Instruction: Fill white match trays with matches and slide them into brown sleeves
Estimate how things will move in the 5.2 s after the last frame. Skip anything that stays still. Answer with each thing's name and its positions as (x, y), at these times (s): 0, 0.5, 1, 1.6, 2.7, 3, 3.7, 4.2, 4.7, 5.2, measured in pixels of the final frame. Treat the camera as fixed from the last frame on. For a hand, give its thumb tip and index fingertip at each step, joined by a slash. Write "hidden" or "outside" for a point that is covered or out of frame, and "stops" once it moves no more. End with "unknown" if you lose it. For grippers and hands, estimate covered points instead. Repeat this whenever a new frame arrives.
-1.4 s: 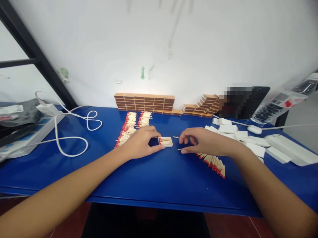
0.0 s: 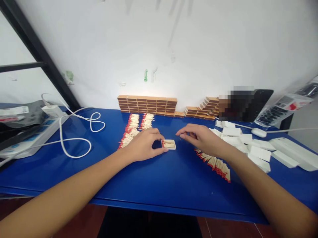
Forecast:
red-tipped match: (181, 136) (170, 139) (168, 137) hidden hidden hidden hidden hidden hidden hidden
red-tipped match: hidden hidden hidden (199, 149) (188, 143) (186, 135) (181, 131) (179, 130) (180, 130) (170, 139)
right hand: (181, 135)/(177, 136) (172, 133)/(175, 136) (170, 134)/(172, 136) (198, 145)/(199, 143) (188, 146)/(194, 148) (186, 137)/(191, 141) (182, 132)/(184, 134) (181, 131)/(182, 133) (180, 129)/(182, 133) (173, 138)/(175, 141)

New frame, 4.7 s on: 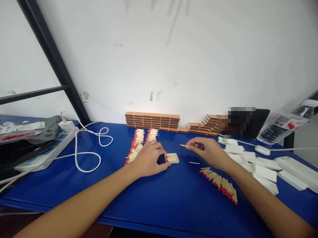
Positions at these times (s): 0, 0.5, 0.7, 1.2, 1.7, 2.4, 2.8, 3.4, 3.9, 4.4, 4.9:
white match tray: (172, 158) (173, 158) (173, 159) (174, 159) (175, 159) (175, 161) (176, 162) stops
red-tipped match: (184, 145) (175, 154) (173, 157) hidden hidden hidden hidden hidden hidden hidden hidden
red-tipped match: hidden hidden hidden (204, 170) (202, 169) (195, 164) (184, 157) (176, 159) (176, 163) hidden hidden
left hand: (171, 164)/(167, 157) (172, 165)/(170, 156) (173, 166)/(170, 157) (173, 165)/(170, 157) (173, 166)/(170, 157) (174, 166)/(171, 159) (174, 168)/(172, 159) stops
right hand: (185, 146)/(186, 148) (178, 154)/(180, 157) (177, 157)/(178, 158) (202, 167)/(204, 166) (205, 172)/(211, 172) (198, 168)/(204, 170) (184, 160)/(189, 163) (181, 160)/(182, 161) (175, 164)/(177, 164) (203, 167)/(204, 163) (204, 174)/(209, 174)

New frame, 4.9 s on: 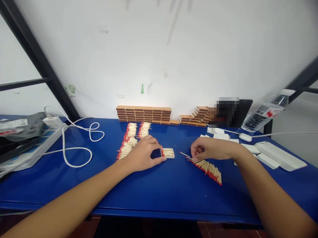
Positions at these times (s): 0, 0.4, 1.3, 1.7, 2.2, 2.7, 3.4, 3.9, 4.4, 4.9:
red-tipped match: hidden hidden (193, 159) (192, 158) (192, 158) (189, 157) (170, 155) hidden hidden hidden
right hand: (192, 161)/(198, 161) (191, 160)/(198, 160) (195, 163)/(199, 162) (198, 163)/(200, 162) (195, 161)/(198, 160) (191, 161)/(195, 161) (175, 157)/(178, 157) (180, 151)/(184, 150) (189, 156)/(195, 158) (182, 154)/(188, 155)

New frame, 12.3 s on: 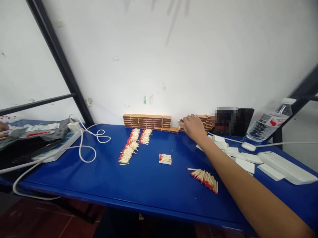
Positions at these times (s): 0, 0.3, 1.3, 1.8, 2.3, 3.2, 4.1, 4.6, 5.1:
white match tray: (165, 159) (165, 159) (162, 147) (161, 146) (161, 144) (161, 147) hidden hidden hidden
brown matchbox sleeve: (184, 122) (185, 122) (168, 143) (164, 140) (163, 139) (157, 142) (171, 127) stops
right hand: (185, 124)/(184, 122) (184, 122)/(185, 123) (174, 152)/(175, 147) (171, 147)/(170, 142) (169, 144)/(169, 139) (164, 148)/(163, 142) (176, 131)/(175, 128) (175, 128)/(173, 128) (176, 129)/(177, 124)

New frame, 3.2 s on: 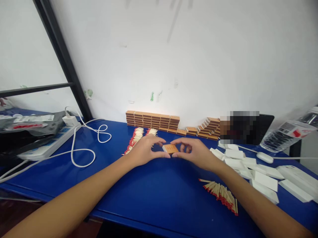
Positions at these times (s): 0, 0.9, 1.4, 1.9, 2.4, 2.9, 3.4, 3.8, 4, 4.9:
brown matchbox sleeve: (171, 149) (181, 130) stops
white match tray: hidden hidden hidden hidden (215, 155) (210, 155) (187, 163) (178, 162) (176, 160) (166, 163)
white match tray: hidden hidden hidden hidden hidden (215, 152) (210, 157) stops
pile of red-tipped matches: (222, 194) (222, 194) (222, 194) (222, 194) (222, 194) (222, 194) (222, 194) (217, 192) (208, 186) (180, 144)
left hand: (170, 158)/(167, 144) (169, 159)/(169, 157) (169, 160)/(169, 159) (169, 161)/(169, 160) (167, 157)/(167, 156) (167, 158)/(168, 158) (178, 170)/(181, 152) (181, 175)/(177, 169) (175, 167)/(171, 166) (172, 163)/(172, 163)
right hand: (172, 154)/(170, 145) (183, 133)/(182, 130) (182, 131)/(180, 129) (184, 131)/(184, 126) (207, 149)/(213, 146) (207, 153)/(213, 153) (224, 174)/(215, 168) (228, 197)/(210, 181) (216, 194)/(202, 174) (180, 145)/(180, 138)

